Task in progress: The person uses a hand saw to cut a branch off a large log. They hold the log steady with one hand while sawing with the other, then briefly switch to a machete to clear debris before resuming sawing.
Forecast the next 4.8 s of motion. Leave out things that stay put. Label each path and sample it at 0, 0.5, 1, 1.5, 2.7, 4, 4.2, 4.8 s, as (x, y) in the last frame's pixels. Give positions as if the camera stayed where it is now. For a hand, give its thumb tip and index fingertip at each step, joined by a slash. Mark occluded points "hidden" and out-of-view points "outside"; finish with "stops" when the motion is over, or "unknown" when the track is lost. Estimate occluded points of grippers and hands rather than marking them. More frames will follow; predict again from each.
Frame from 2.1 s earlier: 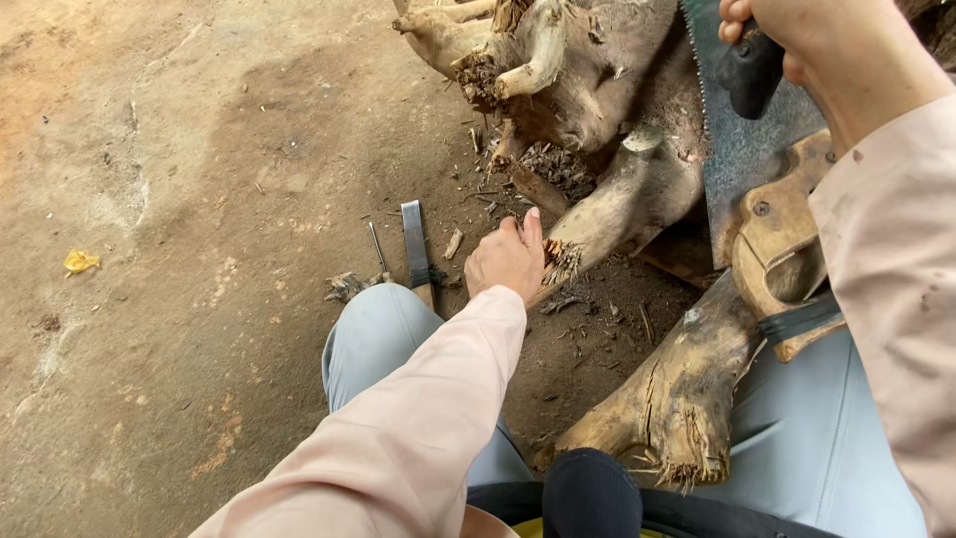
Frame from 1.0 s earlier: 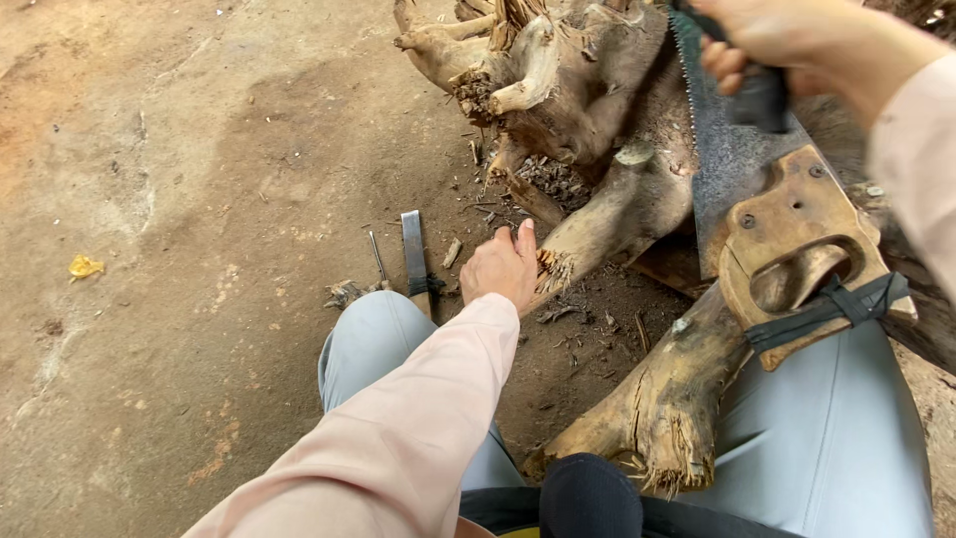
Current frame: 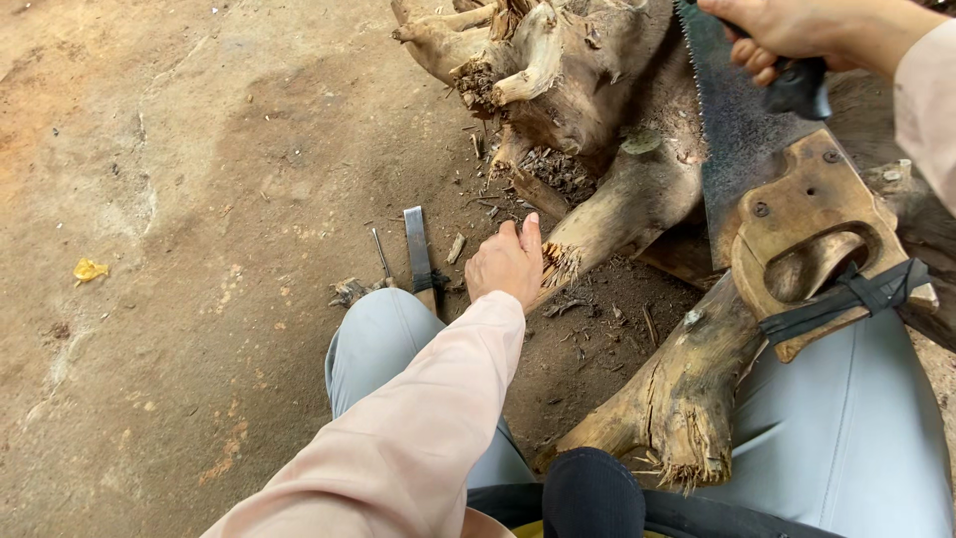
machete with black handle: (720, 12) (695, 8) (788, 176) (773, 214) (723, 134) (724, 110) (712, 121) (758, 186)
right hand: outside/(702, 44) outside/(684, 43) (811, 212)/(776, 268) (784, 247)/(757, 298) (754, 145)/(711, 196) (720, 141)/(688, 195) (723, 145)/(696, 195) (766, 232)/(740, 271)

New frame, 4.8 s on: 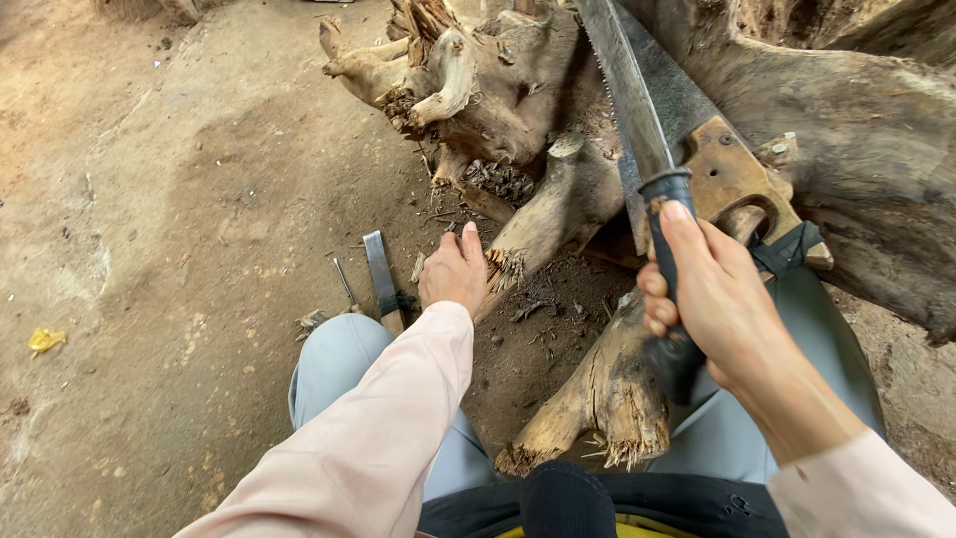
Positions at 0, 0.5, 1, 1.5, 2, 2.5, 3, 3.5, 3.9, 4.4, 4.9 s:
machete with black handle: (660, 173) outside outside outside stops
right hand: (674, 214)/(661, 252) (951, 282)/(932, 325) (904, 77)/(933, 96) (868, 37)/(908, 40) (877, 108)/(929, 86) (774, 245)/(784, 242) (780, 245)/(764, 248) (782, 264)/(770, 274) (782, 264)/(767, 277) (780, 262)/(765, 273) (779, 260)/(759, 267)

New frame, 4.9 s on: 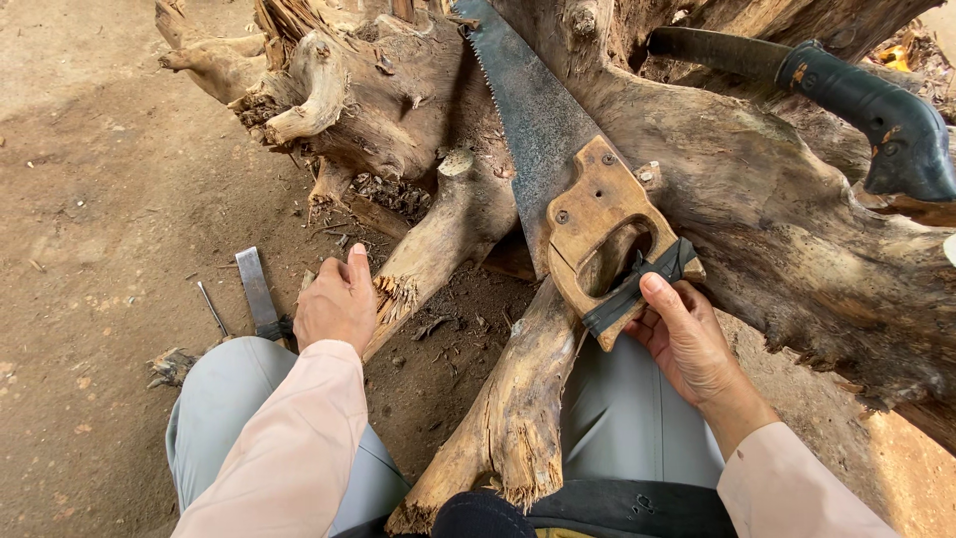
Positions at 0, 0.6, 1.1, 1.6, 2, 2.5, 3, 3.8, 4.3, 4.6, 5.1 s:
hand saw with wooden handle: (566, 160) (564, 159) (564, 156) (577, 137) (590, 136) (559, 145) (494, 80) (532, 155) (495, 97) (497, 89) (531, 150)
left hand: (358, 249)/(351, 286) (356, 248)/(350, 285) (357, 249)/(351, 282) (360, 251)/(351, 280) (338, 286)/(330, 315) stops
right hand: (652, 276)/(637, 281) (651, 277)/(635, 281) (637, 275)/(633, 275) (633, 240)/(644, 228) (713, 210)/(698, 255) (693, 196)/(670, 245) (584, 109)/(577, 144) (618, 197)/(619, 230) (581, 142)/(579, 177) (576, 129)/(571, 165) (610, 199)/(618, 239)

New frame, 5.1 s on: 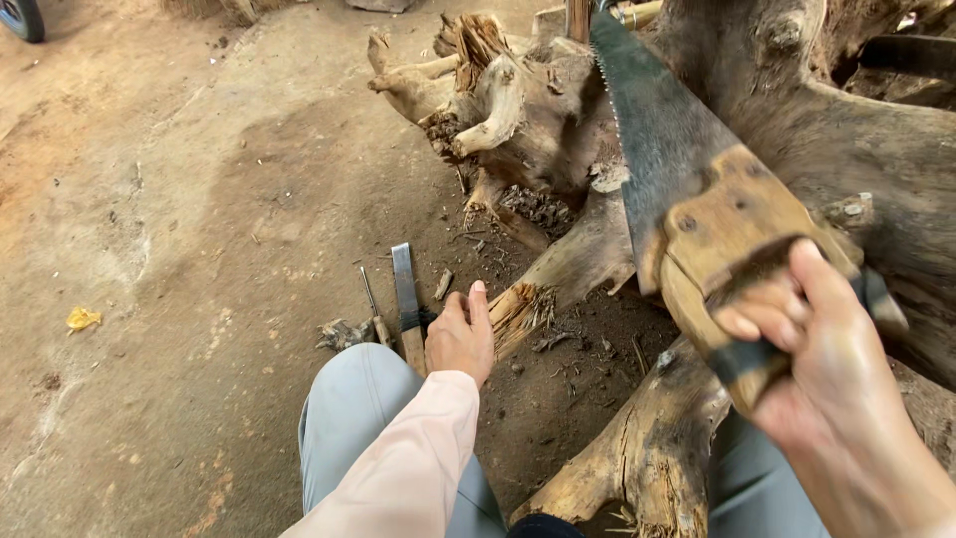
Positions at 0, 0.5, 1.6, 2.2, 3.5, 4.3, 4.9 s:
hand saw with wooden handle: (695, 172) (653, 62) (657, 93) (648, 92) (702, 174) (645, 73) (646, 62)
left hand: (477, 285)/(470, 308) (431, 182)/(392, 181) (520, 132)/(500, 126) (511, 142)/(495, 132) (481, 49)/(472, 114) (476, 76)/(471, 107) (484, 80)/(475, 102)
right hand: (795, 232)/(802, 278) (780, 63)/(749, 108) (759, 104)/(758, 143) (748, 111)/(741, 148) (817, 223)/(819, 271) (731, 84)/(729, 118) (730, 84)/(731, 120)

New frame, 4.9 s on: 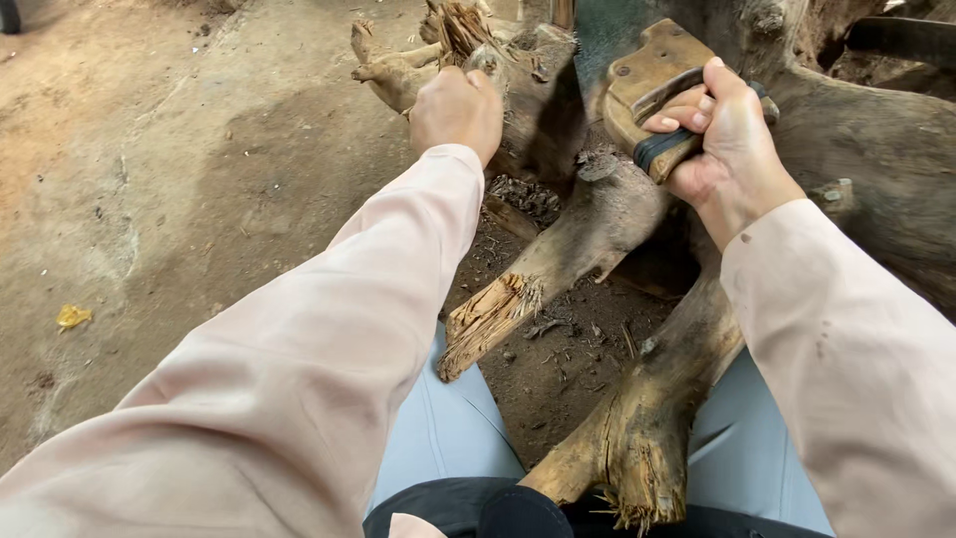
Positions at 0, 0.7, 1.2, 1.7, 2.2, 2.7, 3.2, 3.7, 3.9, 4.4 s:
hand saw with wooden handle: (630, 48) (637, 78) (632, 63) (630, 54) (634, 78) (673, 128) (699, 204) (673, 138) (646, 97) (686, 150)
right hand: (715, 70)/(715, 106) (740, 117)/(745, 153) (719, 88)/(718, 115) (706, 89)/(697, 105) (725, 106)/(731, 139) (763, 169)/(778, 206) (793, 258)/(809, 305) (753, 189)/(772, 228) (725, 139)/(741, 175) (773, 202)/(785, 228)

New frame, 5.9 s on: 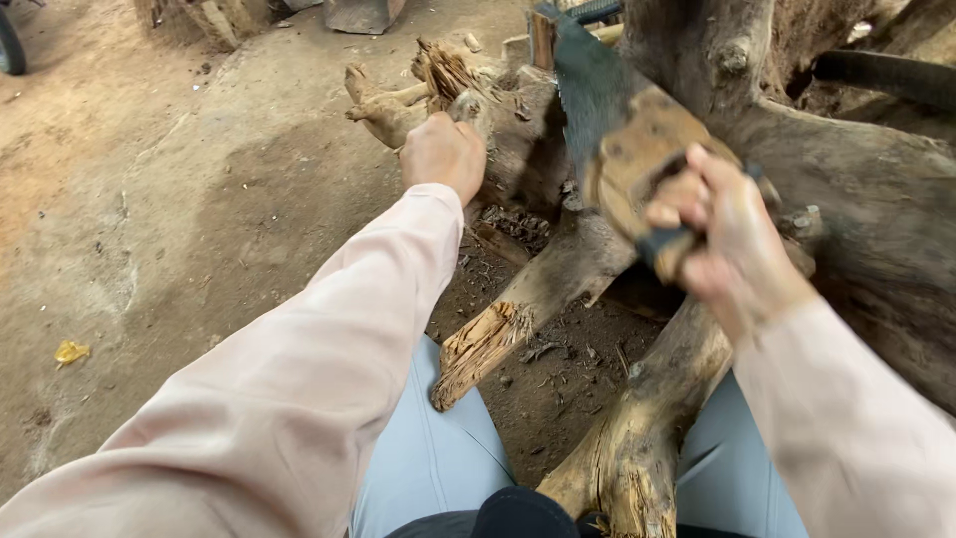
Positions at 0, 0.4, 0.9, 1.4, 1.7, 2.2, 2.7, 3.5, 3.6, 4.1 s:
hand saw with wooden handle: (624, 117) (604, 93) (607, 105) (630, 133) (621, 126) (609, 92) (604, 81) (662, 194) (643, 157) (647, 190)
right hand: (698, 155)/(714, 183) (675, 126)/(694, 149) (683, 146)/(696, 162) (702, 174)/(719, 196) (702, 179)/(720, 204) (679, 130)/(695, 150) (674, 109)/(689, 129) (741, 234)/(759, 262) (718, 194)/(735, 220) (726, 251)/(742, 262)

